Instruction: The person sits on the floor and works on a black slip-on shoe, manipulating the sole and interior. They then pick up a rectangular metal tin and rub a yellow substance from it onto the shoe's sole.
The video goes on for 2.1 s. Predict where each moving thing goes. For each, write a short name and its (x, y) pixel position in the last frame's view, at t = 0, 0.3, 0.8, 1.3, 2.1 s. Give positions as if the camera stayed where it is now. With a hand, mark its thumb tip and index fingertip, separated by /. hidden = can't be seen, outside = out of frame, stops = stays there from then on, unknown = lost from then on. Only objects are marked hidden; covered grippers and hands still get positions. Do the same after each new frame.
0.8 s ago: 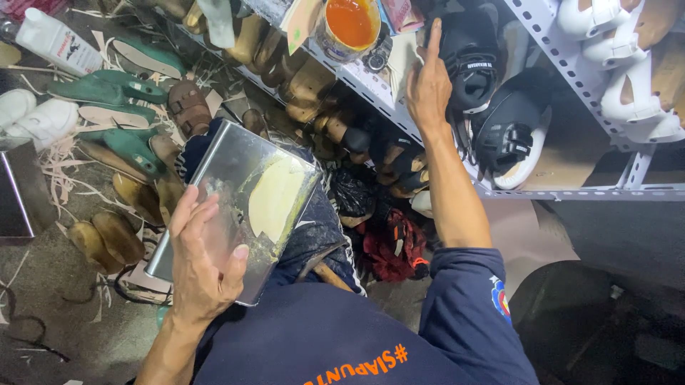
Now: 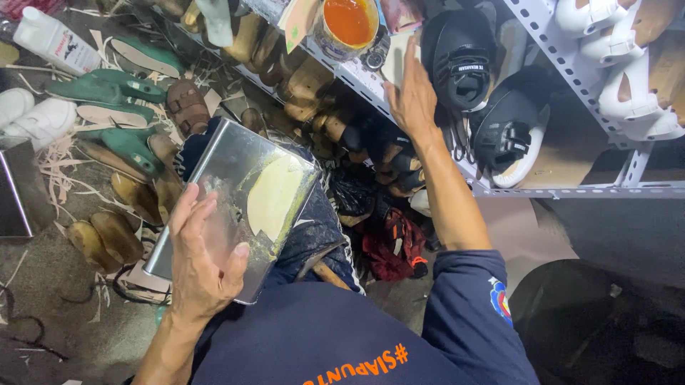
rectangular metal tin: (234, 210) (232, 210) (226, 215) (222, 217) (215, 212)
left hand: (244, 246)/(210, 201) (242, 247)/(208, 202) (241, 247)/(205, 200) (242, 248)/(202, 201) (263, 257)/(253, 210)
right hand: (385, 81)/(415, 43) (419, 97)/(408, 72) (395, 105)/(416, 65) (406, 100)/(436, 63) (314, 185)/(287, 178)

